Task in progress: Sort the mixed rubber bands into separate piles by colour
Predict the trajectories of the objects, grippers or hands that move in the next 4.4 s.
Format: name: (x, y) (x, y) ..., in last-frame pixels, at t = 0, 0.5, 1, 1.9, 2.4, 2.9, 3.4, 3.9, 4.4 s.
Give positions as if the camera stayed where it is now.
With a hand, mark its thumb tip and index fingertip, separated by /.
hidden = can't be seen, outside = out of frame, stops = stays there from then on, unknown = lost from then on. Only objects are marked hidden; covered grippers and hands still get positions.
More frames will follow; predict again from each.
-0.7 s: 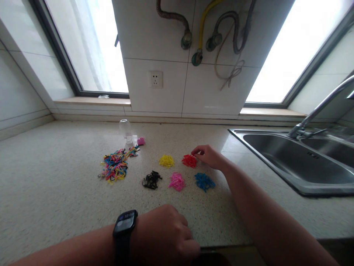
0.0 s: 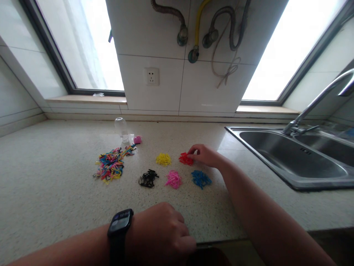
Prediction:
black rubber band: hidden hidden hidden hidden hidden hidden hidden (139, 136) (149, 139)
left hand: (188, 261)/(178, 251) (188, 260)/(179, 252) (188, 262)/(180, 252) (188, 259)/(177, 250) (146, 153)/(150, 152) (118, 147)/(122, 145) (120, 146)/(121, 146) (136, 134)/(138, 134) (143, 140)/(146, 144)
right hand: (188, 156)/(188, 155) (191, 156)/(189, 155) (188, 157)/(185, 155) (190, 146)/(187, 148) stops

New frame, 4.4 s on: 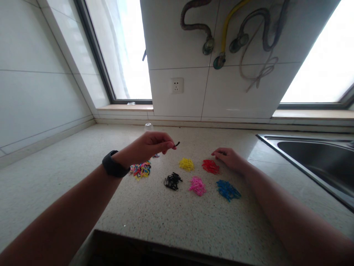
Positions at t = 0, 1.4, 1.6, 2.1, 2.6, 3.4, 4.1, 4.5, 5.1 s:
black rubber band: (177, 144) (169, 185) (170, 186) hidden hidden hidden hidden hidden hidden
left hand: (172, 145)/(173, 149) (167, 182)/(162, 185) (168, 183)/(159, 185) (200, 192)/(186, 195) outside/(205, 256) outside/(202, 258) outside/(205, 258) outside/(205, 260) (214, 265)/(206, 259)

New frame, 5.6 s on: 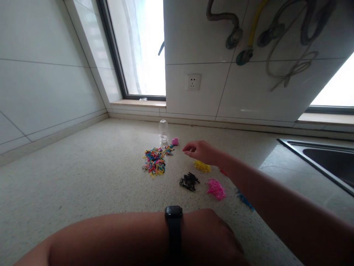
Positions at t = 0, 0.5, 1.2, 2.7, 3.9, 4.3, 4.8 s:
blue rubber band: hidden (170, 153) (173, 153) (191, 144) (240, 168) (246, 168) (248, 165)
right hand: (187, 153)/(184, 153) (174, 154)/(174, 153) (177, 154)/(177, 154) (194, 146)/(194, 147) (243, 171)/(245, 167) (246, 173)/(249, 168) (251, 167)/(248, 164)

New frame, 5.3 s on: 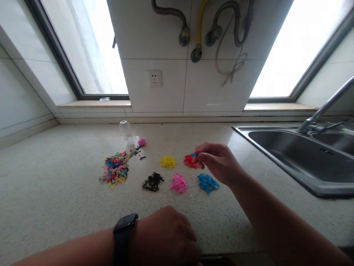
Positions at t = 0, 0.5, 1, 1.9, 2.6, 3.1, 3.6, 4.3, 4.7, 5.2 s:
blue rubber band: (194, 155) (201, 161) (199, 157) (204, 175) hidden hidden hidden hidden hidden hidden
black rubber band: (142, 157) (142, 157) (142, 157) (142, 157) (142, 157) (142, 157) (143, 157) (148, 156) (171, 162) (173, 167)
left hand: outside/(183, 259) outside/(183, 259) outside/(184, 258) outside/(183, 260) outside/(181, 259) (142, 145)/(139, 153) (141, 158)/(138, 158) (147, 159)/(145, 160) (169, 165)/(167, 169) (171, 170)/(169, 173)
right hand: (198, 157)/(194, 154) (203, 160)/(200, 159) (202, 157)/(200, 158) (203, 175)/(205, 176) (196, 153)/(203, 162) (199, 149)/(206, 158) stops

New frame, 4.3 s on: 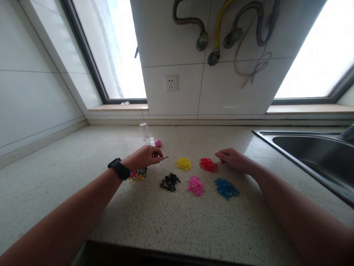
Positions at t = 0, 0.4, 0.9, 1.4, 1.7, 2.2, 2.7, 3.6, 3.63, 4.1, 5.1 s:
black rubber band: (165, 157) (190, 164) (194, 169) (199, 175) (201, 180) (196, 176) (193, 173) (192, 172) (192, 172) (194, 176) (172, 176)
left hand: (164, 160)/(162, 160) (188, 167)/(185, 171) (192, 172)/(189, 175) (193, 178)/(190, 177) (195, 181)/(190, 178) (193, 174)/(190, 177) (191, 171)/(188, 176) (188, 170)/(186, 174) (188, 170)/(186, 174) (190, 173)/(187, 174) (173, 174)/(172, 175)

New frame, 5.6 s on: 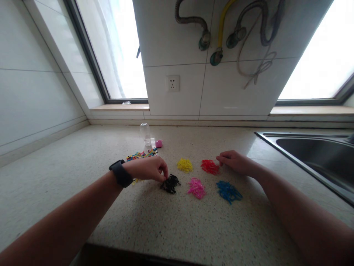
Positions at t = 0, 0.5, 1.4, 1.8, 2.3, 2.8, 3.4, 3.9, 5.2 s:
red rubber band: (157, 157) (157, 157) (157, 157) (157, 157) (157, 157) (157, 157) (157, 157) (172, 164) (207, 151)
left hand: (164, 180)/(166, 181) (173, 184)/(173, 181) (211, 242)/(219, 244) outside outside outside outside outside outside
right hand: (215, 158)/(221, 167) (215, 158)/(222, 167) (216, 158)/(221, 167) (218, 153)/(218, 157) (172, 152)/(171, 152) (159, 159)/(161, 158) (159, 158)/(162, 158) (175, 166)/(177, 169) (209, 150)/(209, 159)

